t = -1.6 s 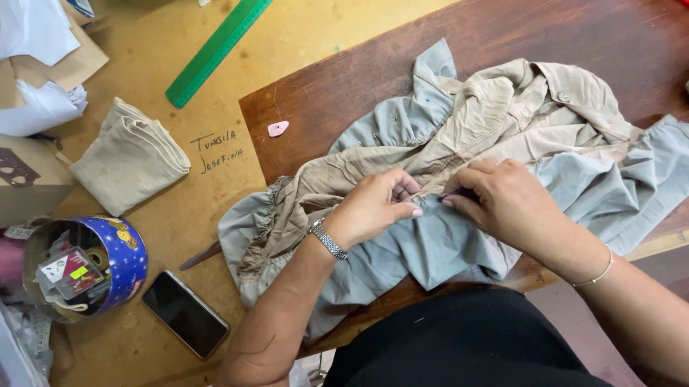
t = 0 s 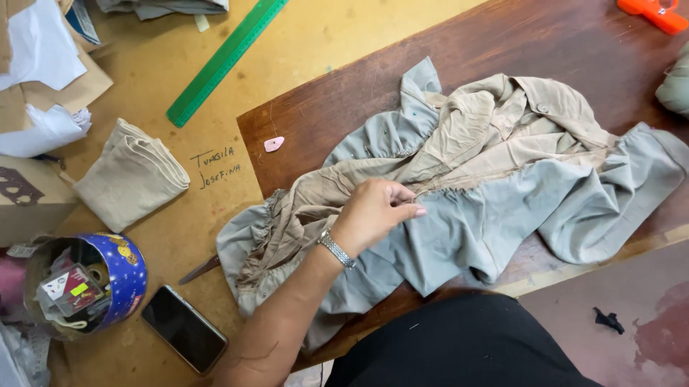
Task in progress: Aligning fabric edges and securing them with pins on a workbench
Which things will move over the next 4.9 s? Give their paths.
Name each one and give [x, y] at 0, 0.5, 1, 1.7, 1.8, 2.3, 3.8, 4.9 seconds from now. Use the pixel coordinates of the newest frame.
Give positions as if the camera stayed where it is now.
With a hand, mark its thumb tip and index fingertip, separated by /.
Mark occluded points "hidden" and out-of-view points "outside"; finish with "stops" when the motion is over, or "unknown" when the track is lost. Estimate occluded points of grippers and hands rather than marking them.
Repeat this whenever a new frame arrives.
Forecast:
small sewing pin: hidden hidden hidden hidden hidden outside hidden [416, 222]
left hand: [421, 207]/[418, 205] [401, 212]/[401, 209] [414, 212]/[412, 212] [402, 212]/[402, 209] [402, 212]/[402, 210] [401, 212]/[401, 207] [411, 204]/[413, 197] [411, 208]/[413, 201]

